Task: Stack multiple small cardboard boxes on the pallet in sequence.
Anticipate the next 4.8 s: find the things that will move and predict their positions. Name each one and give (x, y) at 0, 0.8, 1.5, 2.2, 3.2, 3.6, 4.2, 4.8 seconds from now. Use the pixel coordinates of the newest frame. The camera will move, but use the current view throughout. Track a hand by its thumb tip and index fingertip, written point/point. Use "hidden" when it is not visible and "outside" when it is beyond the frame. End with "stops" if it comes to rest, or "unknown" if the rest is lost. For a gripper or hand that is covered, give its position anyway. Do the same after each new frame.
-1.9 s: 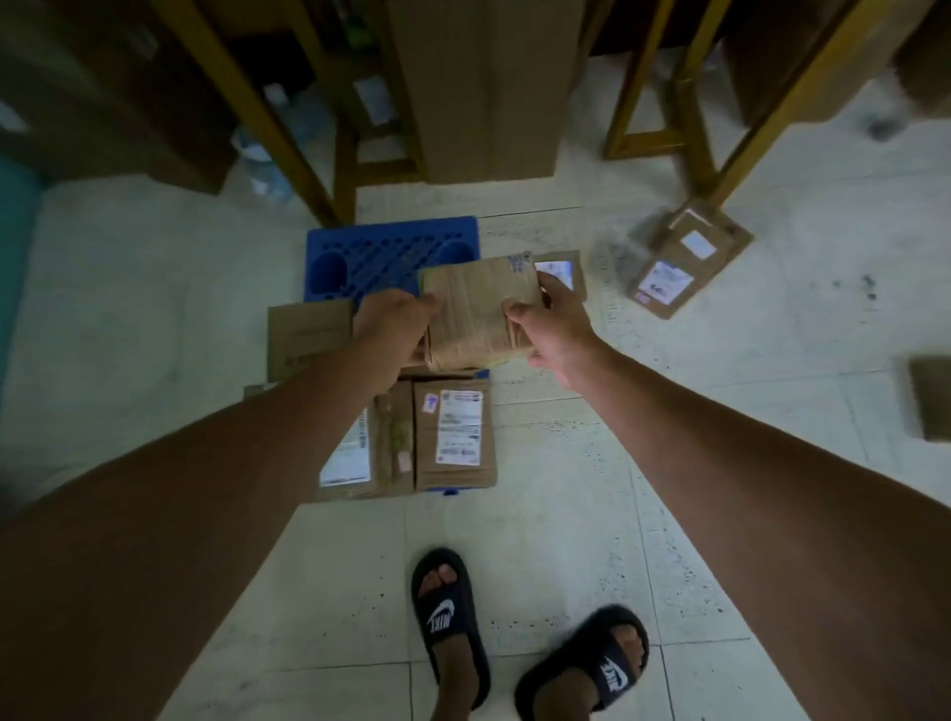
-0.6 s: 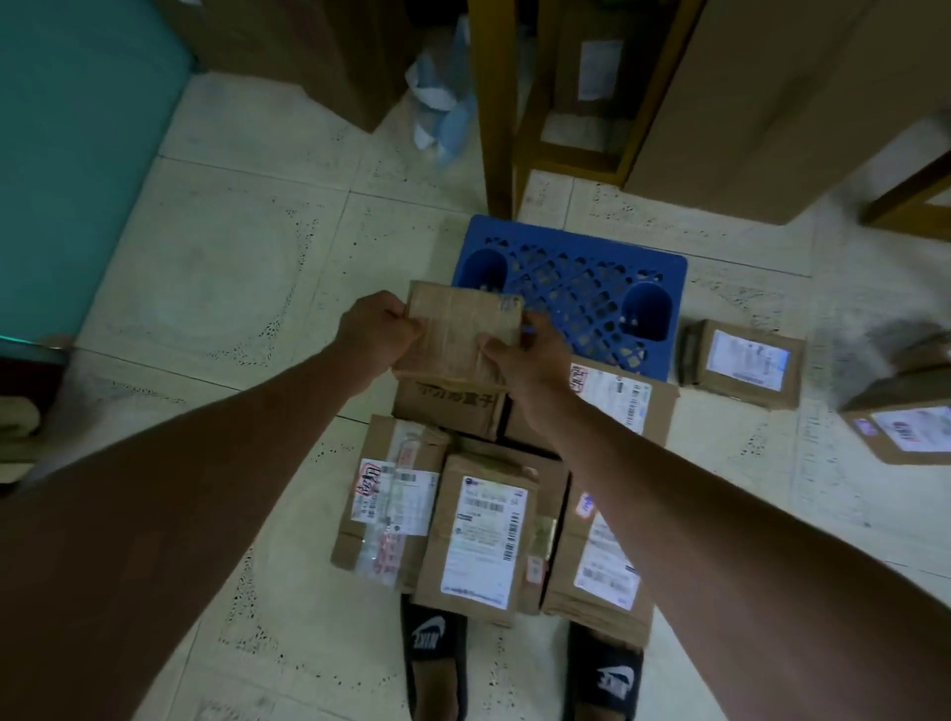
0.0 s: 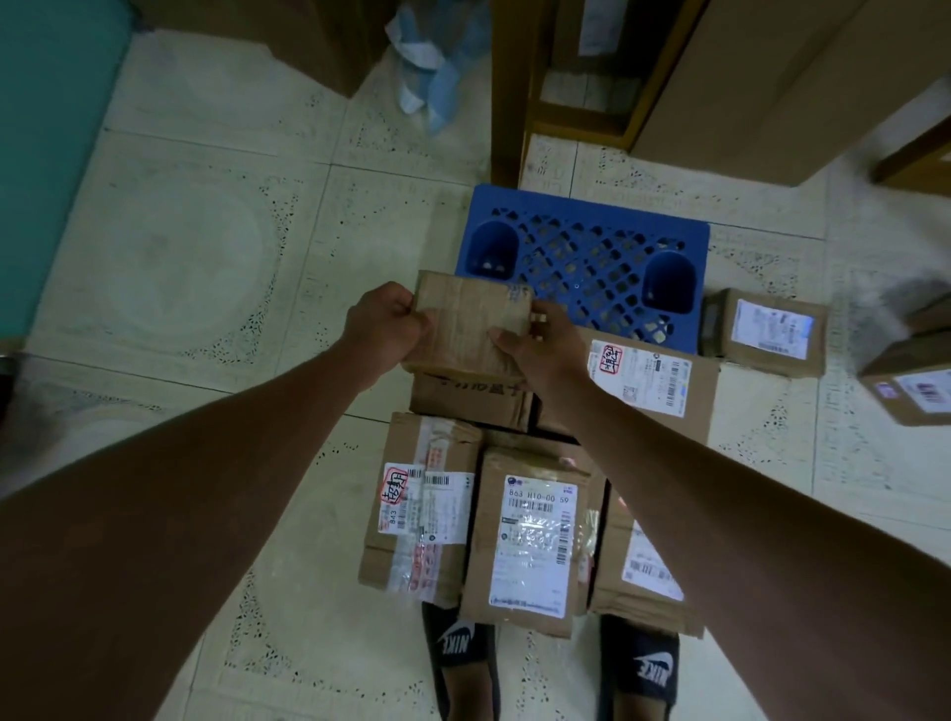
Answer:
small plain taped cardboard box: (470, 326) (480, 363) (467, 363) stops
long cardboard box with red-stamped label: (912, 382) (912, 382) (912, 382) (947, 358) outside (763, 291) (623, 372) (622, 389)
left hand: (432, 311)/(422, 307) (440, 351)/(420, 309) outside outside outside (797, 310)/(804, 308) (589, 413)/(583, 416) (587, 426)/(580, 426)
right hand: (493, 327)/(521, 306) (516, 374)/(541, 357) outside outside outside (941, 223)/(887, 198) (645, 337)/(627, 330) (629, 347)/(607, 319)

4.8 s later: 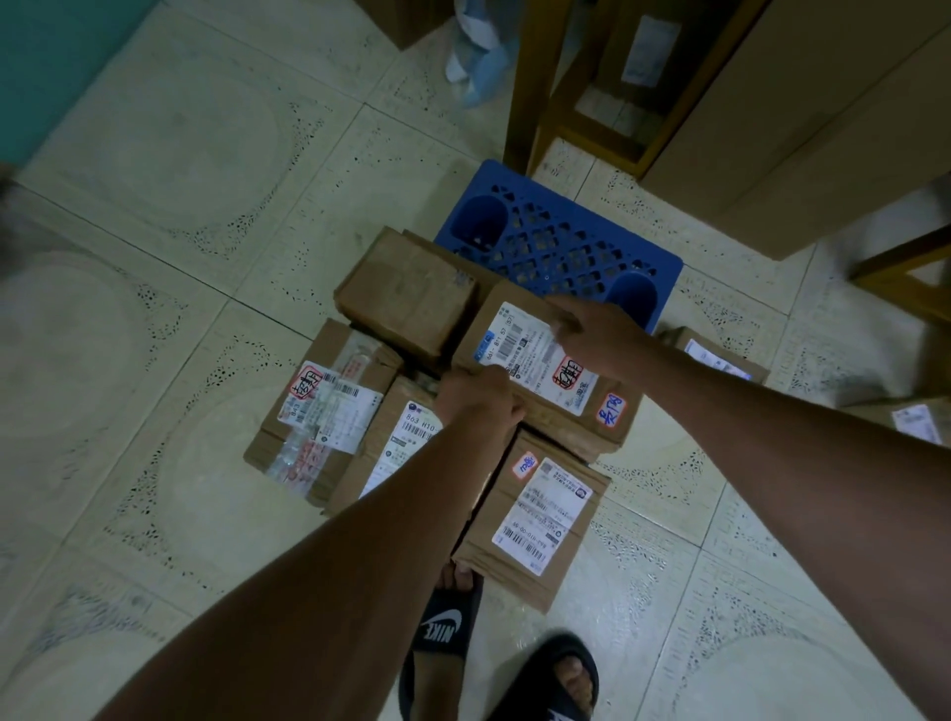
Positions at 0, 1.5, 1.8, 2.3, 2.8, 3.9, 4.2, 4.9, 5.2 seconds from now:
cardboard box with white label and blue scribble: outside outside outside outside outside (712, 507) (577, 553) (497, 515) (500, 521)
left hand: (495, 377)/(492, 379) outside outside outside outside (675, 455)/(657, 451) (535, 551)/(512, 552) (459, 564)/(466, 576) (459, 566)/(458, 604)
right hand: (554, 318)/(546, 292) outside outside outside outside (825, 575)/(844, 570) (647, 574)/(666, 551) (499, 476)/(510, 423) (509, 479)/(527, 431)

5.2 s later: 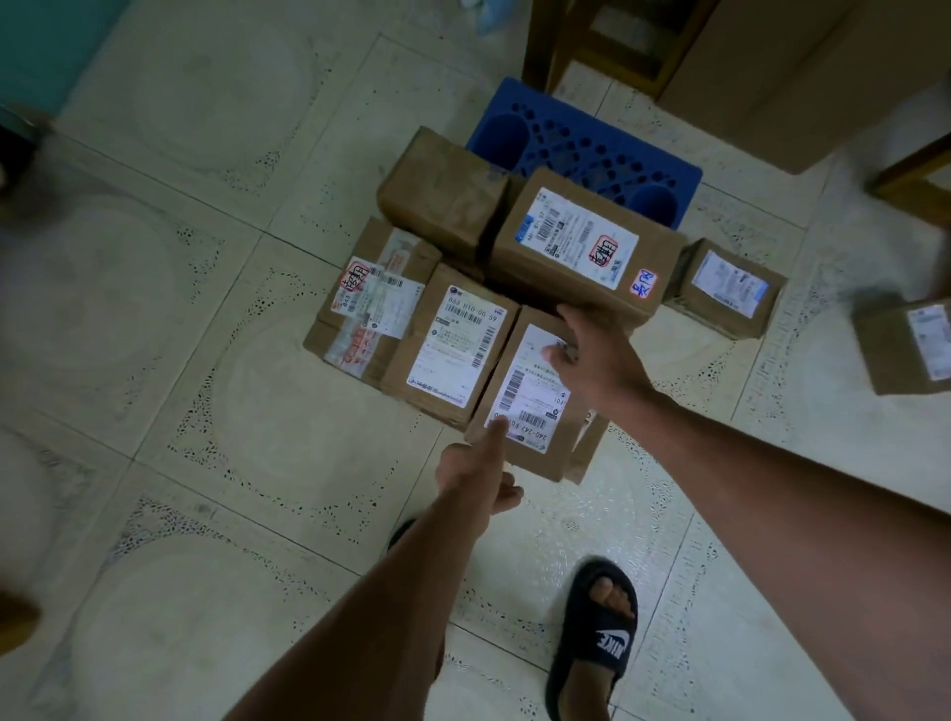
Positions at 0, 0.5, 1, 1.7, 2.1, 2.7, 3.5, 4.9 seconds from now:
cardboard box with blue-cornered label: (728, 287) (728, 287) (728, 287) (732, 289) (856, 216) (427, 92) (347, 282) (356, 268)
left hand: (505, 422)/(505, 457) (684, 216)/(683, 247) (767, 241)/(747, 237) (707, 283)/(695, 276) (809, 190)/(768, 185) (343, 25)/(320, 80) (302, 302)/(320, 344) (886, 220)/(889, 245)
right hand: (546, 347)/(560, 307) (761, 241)/(735, 273) (897, 309)/(863, 318) (753, 310)/(760, 308) (907, 243)/(910, 240) (502, 103)/(535, 116) (369, 227)/(375, 194) outside

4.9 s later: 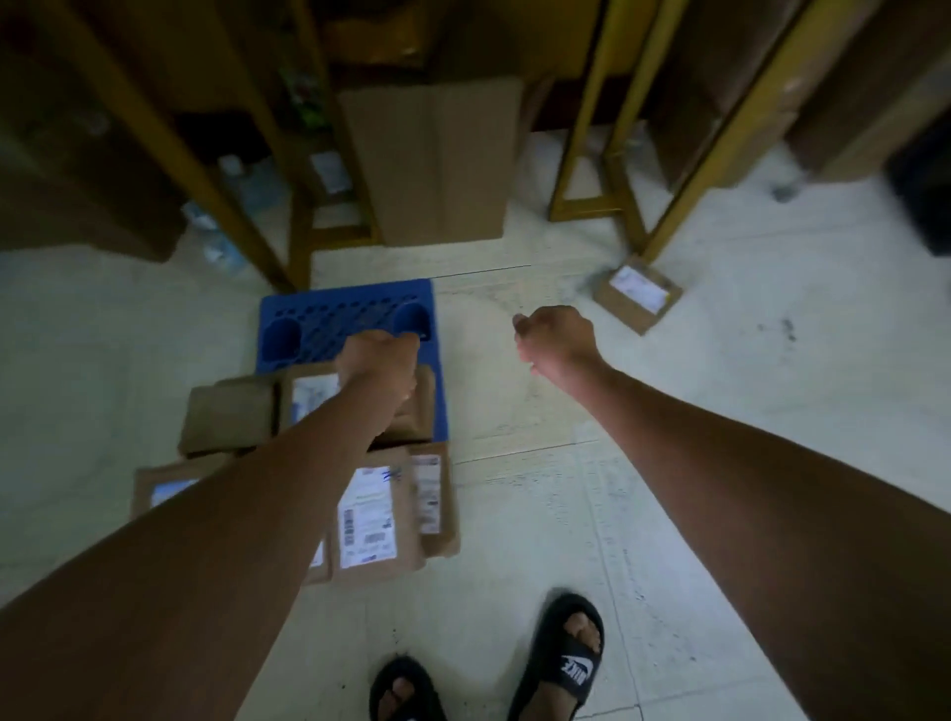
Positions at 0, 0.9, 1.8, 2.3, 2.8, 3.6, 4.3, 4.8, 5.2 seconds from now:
cardboard box with blue-cornered label: (178, 488) (178, 488) (178, 488) (178, 488) (178, 488) (178, 488) (178, 488) (168, 536) (170, 543)
cardboard box with yellow-cornered label and handwriting: (637, 293) (637, 293) (642, 292) (542, 287) (281, 478) (248, 517) (270, 515) stops
left hand: (411, 336)/(411, 353) (660, 238)/(647, 253) (613, 276)/(607, 287) (501, 286)/(499, 312) (230, 528)/(275, 537) (208, 575)/(248, 571) (141, 695)/(205, 650) (176, 631)/(218, 612) (179, 601)/(200, 562)
right hand: (515, 318)/(518, 347) (768, 268)/(758, 281) (665, 305)/(673, 299) (569, 255)/(562, 258) (283, 431)/(293, 425) (241, 474)/(248, 466) (154, 461)/(183, 458) (152, 490)/(192, 470) (170, 493)/(191, 476)

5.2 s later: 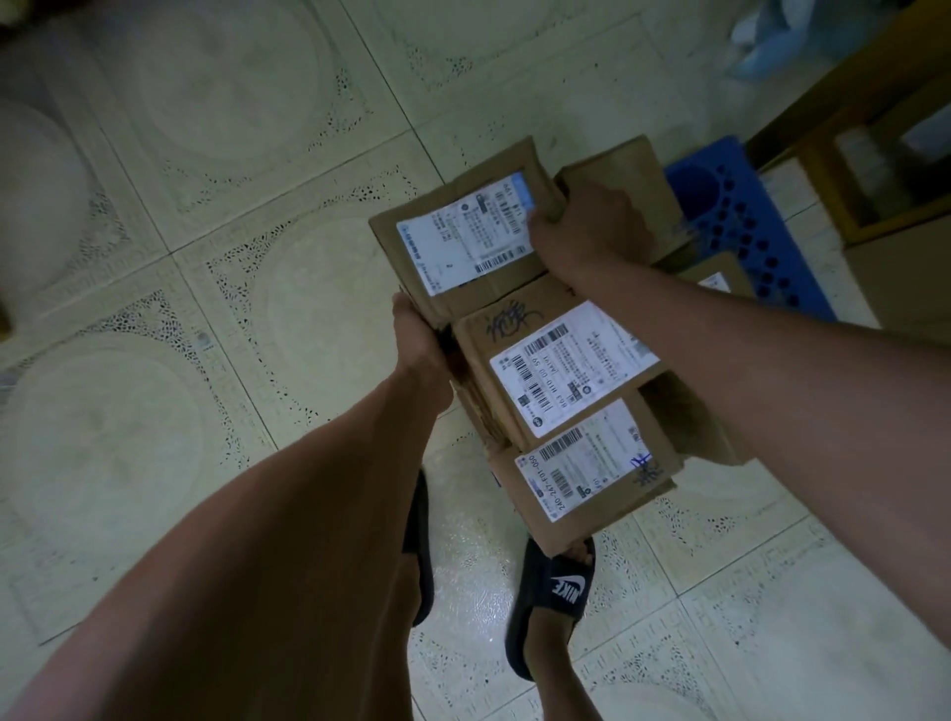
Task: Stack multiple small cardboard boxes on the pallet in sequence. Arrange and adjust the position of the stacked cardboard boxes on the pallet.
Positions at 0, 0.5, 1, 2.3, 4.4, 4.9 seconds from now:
left hand: (418, 289)/(469, 291) (356, 295)/(366, 318) (395, 380)/(422, 394) (408, 373)/(411, 383) unknown
right hand: (535, 205)/(553, 214) (573, 176)/(594, 191) (603, 245)/(595, 300) (424, 466)/(403, 480) unknown

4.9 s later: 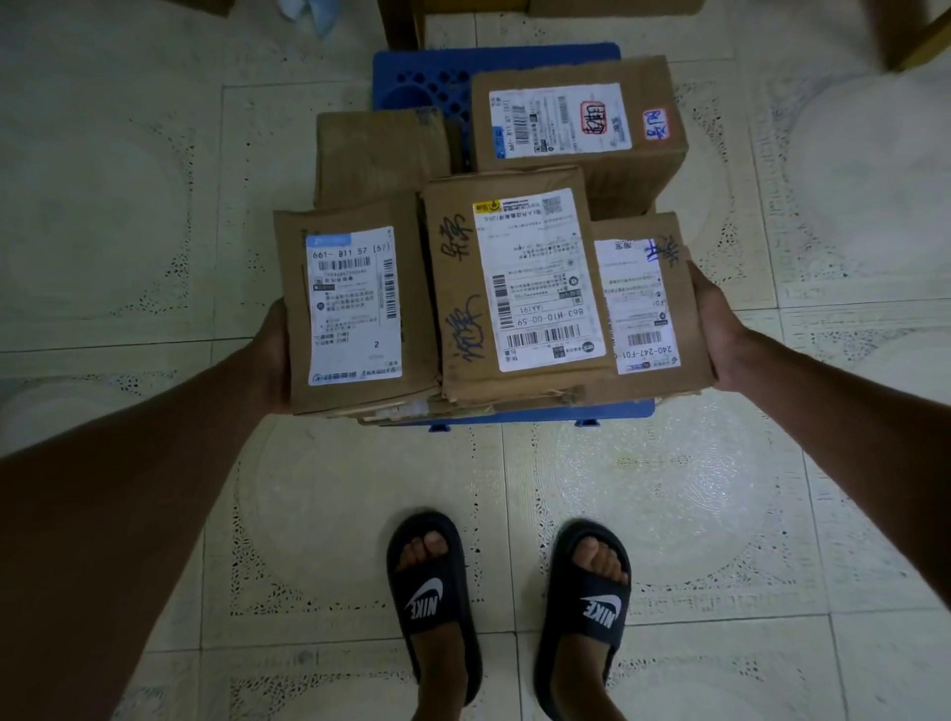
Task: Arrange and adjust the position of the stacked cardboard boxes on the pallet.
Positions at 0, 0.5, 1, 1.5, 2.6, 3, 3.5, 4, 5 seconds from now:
small plain taped cardboard box: (382, 155) (382, 155) (386, 162) (388, 165) (396, 177) (398, 168) (392, 158) (372, 169) (368, 170)
long cardboard box with red-stamped label: (578, 119) (578, 119) (572, 143) (571, 150) (575, 159) (571, 168) (556, 133) stops

